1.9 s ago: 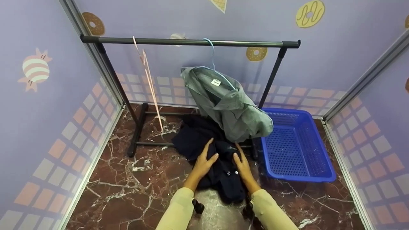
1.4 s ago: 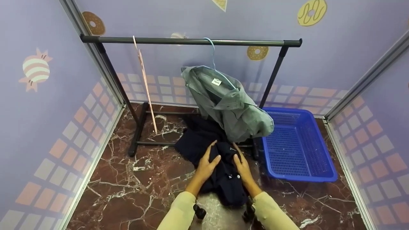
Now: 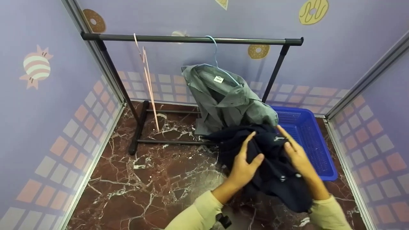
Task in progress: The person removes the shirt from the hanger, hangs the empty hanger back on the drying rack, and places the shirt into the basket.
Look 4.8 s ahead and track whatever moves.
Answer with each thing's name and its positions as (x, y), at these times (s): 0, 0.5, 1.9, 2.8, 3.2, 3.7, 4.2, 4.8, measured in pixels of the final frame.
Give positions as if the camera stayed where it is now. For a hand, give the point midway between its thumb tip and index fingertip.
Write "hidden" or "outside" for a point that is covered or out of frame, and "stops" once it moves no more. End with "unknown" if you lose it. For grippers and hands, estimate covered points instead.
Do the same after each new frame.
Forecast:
dark navy shirt: (268, 163) (306, 155) (296, 144) (289, 142) (286, 142) (287, 141) (288, 141) (290, 142)
left hand: (257, 140) (291, 127) (285, 123) (270, 147) (246, 147) (218, 143) (212, 145) (205, 143)
right hand: (279, 132) (316, 116) (305, 120) (276, 140) (268, 144) (271, 142) (270, 143) (265, 142)

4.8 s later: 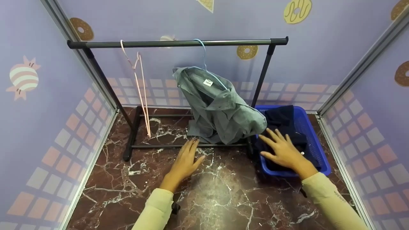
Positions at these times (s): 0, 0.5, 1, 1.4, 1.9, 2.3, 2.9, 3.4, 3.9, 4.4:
left hand: (200, 145) (195, 148) (193, 148) (193, 149) (192, 148) (191, 147) (194, 147) (194, 148) (194, 149) (190, 146)
right hand: (258, 141) (258, 144) (265, 140) (259, 145) (261, 147) (271, 146) (284, 147) (281, 149) (281, 150) (283, 145)

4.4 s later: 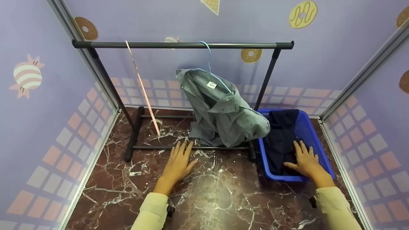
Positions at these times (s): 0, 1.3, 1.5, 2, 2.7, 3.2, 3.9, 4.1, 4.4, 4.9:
dark navy shirt: (282, 142) (285, 143) (291, 148) stops
left hand: (192, 148) (193, 147) (193, 143) (194, 135) (197, 123) (197, 114) (199, 103) (200, 102) (198, 101) (192, 95)
right hand: (285, 149) (272, 147) (273, 144) (274, 132) (268, 119) (248, 103) (229, 94) (228, 95) (231, 97) (238, 92)

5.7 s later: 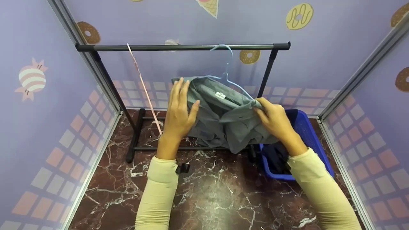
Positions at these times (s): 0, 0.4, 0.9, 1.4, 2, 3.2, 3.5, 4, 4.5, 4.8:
gray-green shirt: (225, 115) (228, 126) (227, 137) (227, 144) (227, 145) (229, 144) (229, 144) (227, 144) stops
light blue hanger: (226, 82) (227, 98) (228, 114) (226, 122) (227, 126) (231, 126) (232, 126) (230, 127) (228, 129) (225, 130)
left hand: (191, 88) (185, 94) (191, 119) (190, 130) (194, 134) (200, 131) (203, 130) (208, 128) (214, 128) (218, 129)
right hand: (252, 103) (256, 115) (254, 128) (249, 134) (254, 140) (257, 140) (256, 140) (255, 142) (253, 143) (251, 143)

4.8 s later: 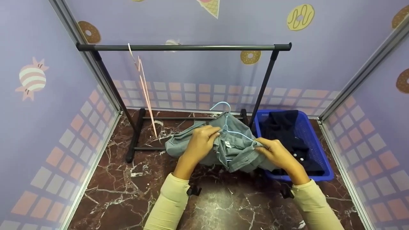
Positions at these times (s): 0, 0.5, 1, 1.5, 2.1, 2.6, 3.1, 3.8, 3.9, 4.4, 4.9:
gray-green shirt: (224, 146) (224, 145) (223, 144) (221, 144) (221, 145) (221, 145) (219, 144) (217, 145) (216, 145) stops
light blue hanger: (226, 131) (224, 130) (222, 130) (219, 128) (216, 127) (213, 126) (209, 124) stops
left hand: (218, 129) (216, 128) (214, 127) (210, 126) (208, 125) (206, 124) (201, 121) (198, 119) stops
right hand: (251, 144) (248, 141) (247, 139) (248, 139) (252, 141) (257, 141) (259, 139) (249, 145) (247, 146) (232, 150) (250, 141)

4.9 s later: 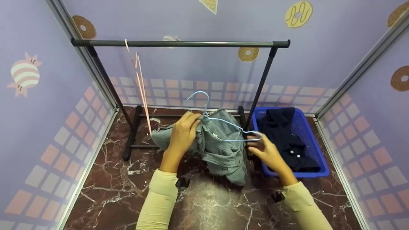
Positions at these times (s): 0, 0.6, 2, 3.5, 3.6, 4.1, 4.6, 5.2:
light blue hanger: (207, 119) (211, 120) (220, 121) (264, 114) (266, 114) (261, 116) (261, 114) (257, 112)
left hand: (199, 115) (203, 116) (205, 116) (195, 117) (196, 120) (198, 131) (199, 119) (196, 98)
right hand: (248, 138) (244, 132) (245, 136) (281, 139) (281, 139) (277, 140) (276, 139) (273, 137)

